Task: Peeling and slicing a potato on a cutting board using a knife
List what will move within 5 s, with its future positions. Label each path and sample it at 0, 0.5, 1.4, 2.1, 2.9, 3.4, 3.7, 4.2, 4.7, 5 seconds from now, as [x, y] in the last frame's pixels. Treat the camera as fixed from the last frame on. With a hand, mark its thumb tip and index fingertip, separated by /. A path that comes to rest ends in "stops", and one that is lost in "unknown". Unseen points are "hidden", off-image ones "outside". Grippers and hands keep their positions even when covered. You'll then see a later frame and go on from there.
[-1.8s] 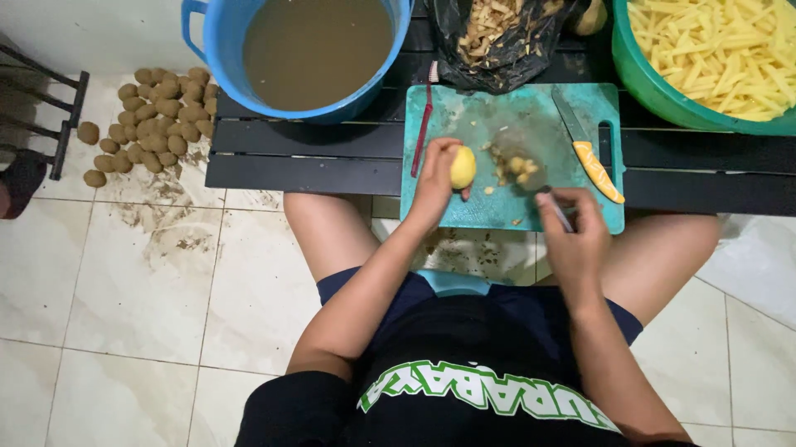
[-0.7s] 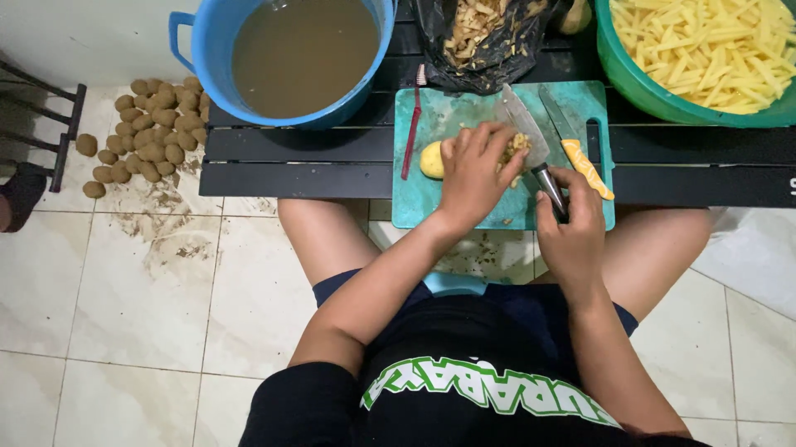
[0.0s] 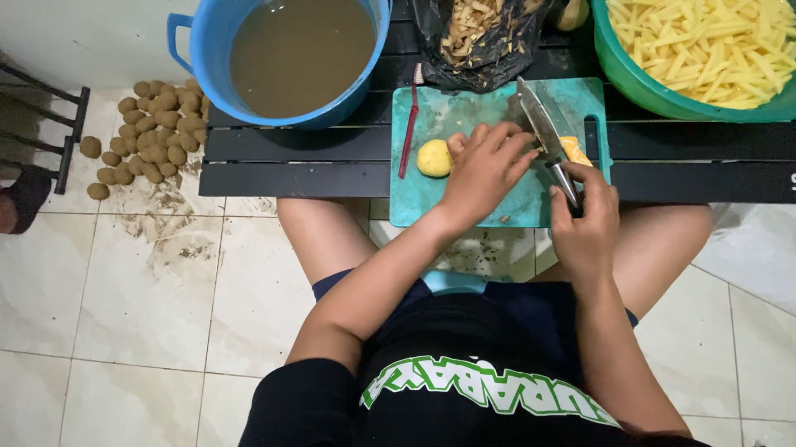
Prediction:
wide-bladed knife with black and silver handle: [550, 144] [545, 149] [537, 149] [544, 147] [564, 149] [555, 151] [543, 161] [553, 143] [542, 137] [521, 131]
left hand: [531, 155]/[531, 139] [538, 146]/[532, 146] [525, 142]/[527, 138] [527, 149]/[526, 144] [489, 161]/[493, 151] [479, 145]/[486, 140] [456, 175]/[454, 140] [438, 174]/[444, 137] [437, 177]/[442, 149] [437, 173]/[436, 146]
right hand: [550, 191]/[563, 167] [550, 191]/[560, 171] [542, 191]/[552, 170] [545, 188]/[555, 169] [564, 186]/[579, 166] [558, 176]/[569, 162] [549, 184]/[555, 169] [571, 165]/[573, 145] [567, 153]/[561, 131] [544, 139]/[535, 124]

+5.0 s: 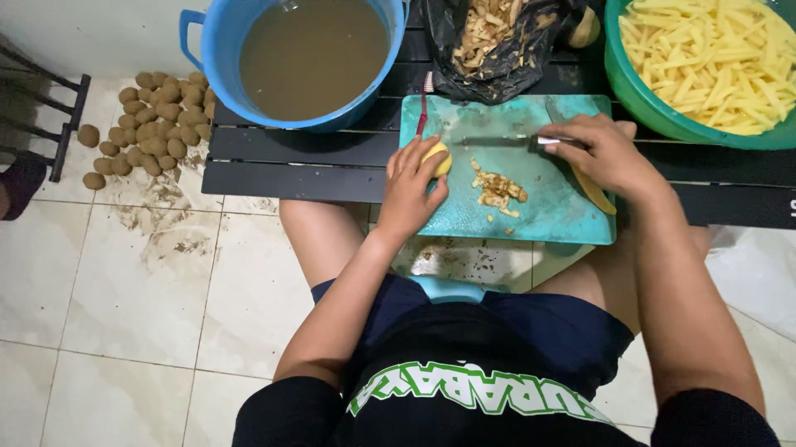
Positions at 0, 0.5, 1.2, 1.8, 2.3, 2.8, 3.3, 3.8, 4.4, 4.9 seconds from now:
wide-bladed knife with black and silver handle: [527, 142] [553, 159] [564, 213] [500, 214] [523, 89] [524, 34] [527, 128] [528, 205] [514, 231] [545, 223]
small pile of potato peel scraps: [498, 189] [498, 189] [516, 195] [507, 184] [527, 57] hidden hidden hidden hidden hidden
left hand: [443, 179]/[444, 153] [452, 181]/[453, 155] [501, 179]/[487, 143] [472, 168]/[485, 137] [480, 34]/outside outside [496, 72]/[503, 53] [447, 171]/[452, 155] [446, 174]/[453, 160] [441, 174]/[444, 161]
right hand: [550, 150]/[541, 134] [588, 177]/[580, 157] [557, 249]/[571, 224] [499, 247]/[508, 230] [512, 142]/[531, 115] [517, 56]/[526, 22] [541, 160]/[541, 146] [540, 237]/[543, 217] [540, 246]/[531, 231] [574, 248]/[567, 230]

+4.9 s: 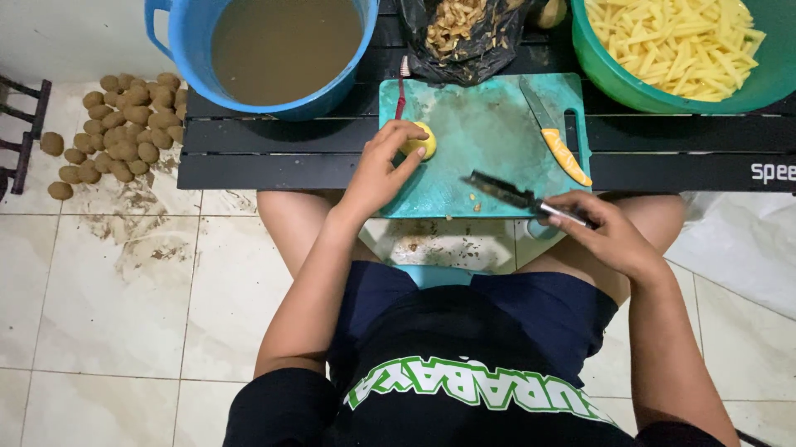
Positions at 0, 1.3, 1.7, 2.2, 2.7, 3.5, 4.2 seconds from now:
peeled yellow potato: [418, 140] [435, 144] [467, 143] [463, 147] stops
wide-bladed knife with black and silver handle: [525, 200] [552, 125] [570, 97] [572, 104] [586, 107] stops
orange-handled knife: [550, 133] [550, 133] [550, 133] [550, 133] [548, 130] [524, 139] [511, 150]
left hand: [422, 154]/[425, 141] [446, 164]/[437, 123] [479, 166]/[479, 112] [425, 130]/[402, 58] [443, 126]/[426, 117] [470, 171]/[465, 126] [472, 173]/[455, 136]
right hand: [554, 223]/[546, 207] [561, 162]/[572, 142] [572, 132]/[586, 116] [570, 145]/[588, 116] [539, 159]/[561, 135] [520, 168]/[535, 146] [513, 174]/[518, 160]

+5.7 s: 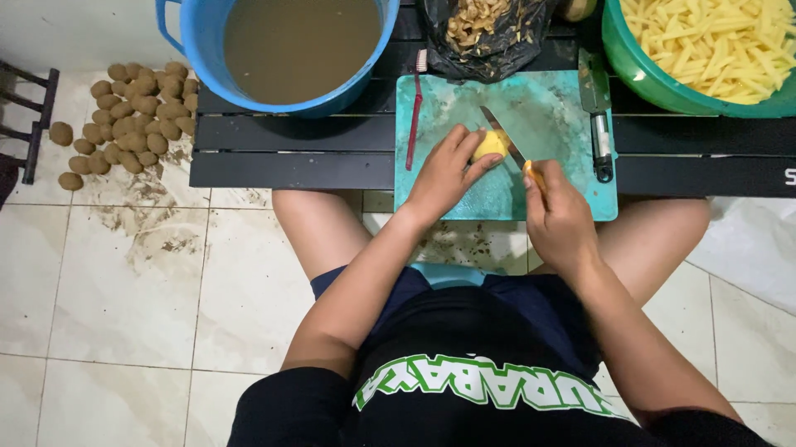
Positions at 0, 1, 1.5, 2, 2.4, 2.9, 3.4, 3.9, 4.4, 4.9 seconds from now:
peeled yellow potato: [490, 148] [492, 153] [492, 158] [491, 157] [490, 152] [490, 155] [478, 154] [464, 152] [441, 165] [438, 179]
orange-handled knife: [524, 163] [521, 174] [520, 173] [520, 180] [516, 173] [509, 181] [514, 188] [539, 207] [505, 196] [487, 198]
left hand: [499, 162]/[487, 135] [512, 138]/[488, 109] [593, 98]/[591, 29] [564, 95]/[566, 49] [559, 90]/[564, 52] [547, 103]/[551, 77] [544, 152]/[547, 134] [482, 121]/[486, 91] [443, 171]/[437, 137] [435, 197]/[437, 170]
right hand: [526, 180]/[528, 173] [518, 181]/[527, 192] [515, 188]/[524, 188] [515, 193]/[524, 195] [513, 188]/[523, 191] [508, 195]/[516, 196] [512, 200]/[522, 204] [536, 217]/[545, 234] [498, 206]/[511, 220] [484, 206]/[496, 216]

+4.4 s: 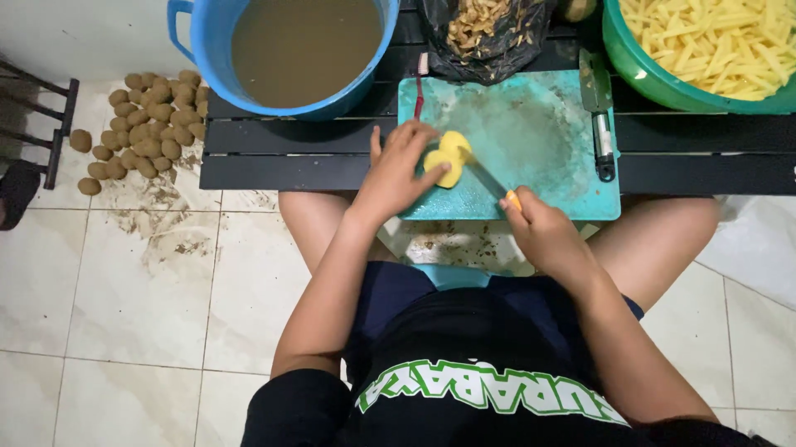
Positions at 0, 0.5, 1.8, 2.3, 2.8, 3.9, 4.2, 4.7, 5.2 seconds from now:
peeled yellow potato: [443, 168] [440, 181] [470, 158] stops
orange-handled knife: [507, 197] [489, 200] [513, 188] [510, 181] [501, 188] [532, 186] [535, 207] [515, 184] [508, 184]
peeled potato half: [455, 145] [450, 148] [512, 82] stops
left hand: [445, 173]/[439, 139] [437, 198]/[438, 172] [476, 180]/[462, 149] stops
right hand: [500, 207]/[513, 221] [486, 207]/[497, 217] [507, 201]/[516, 208] [509, 191]/[517, 202] [496, 196]/[508, 207] [525, 196]/[530, 213] [541, 202]/[541, 230] [509, 193]/[519, 207] [506, 192]/[516, 205]

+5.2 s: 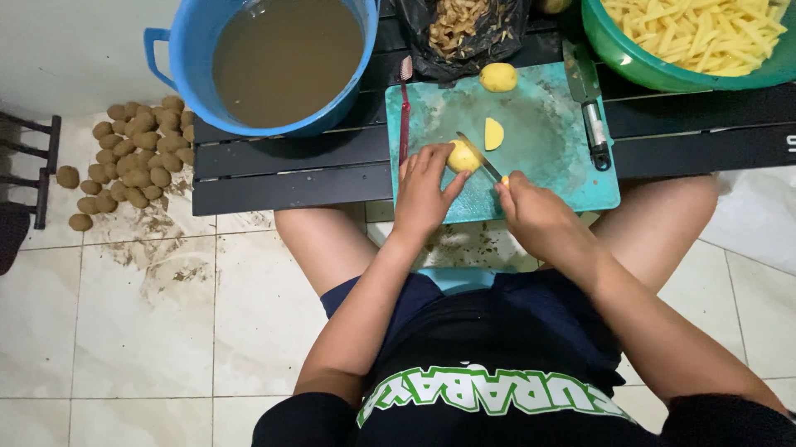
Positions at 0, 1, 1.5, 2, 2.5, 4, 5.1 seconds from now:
orange-handled knife: [501, 180] [506, 193] [536, 179] [495, 185] [491, 184] [496, 187] [516, 210]
right hand: [499, 188]/[510, 200] [506, 201]/[517, 210] [532, 183]/[540, 206] [494, 194]/[506, 204] [490, 195]/[502, 201] [493, 199]/[509, 205] [511, 219]/[522, 235]

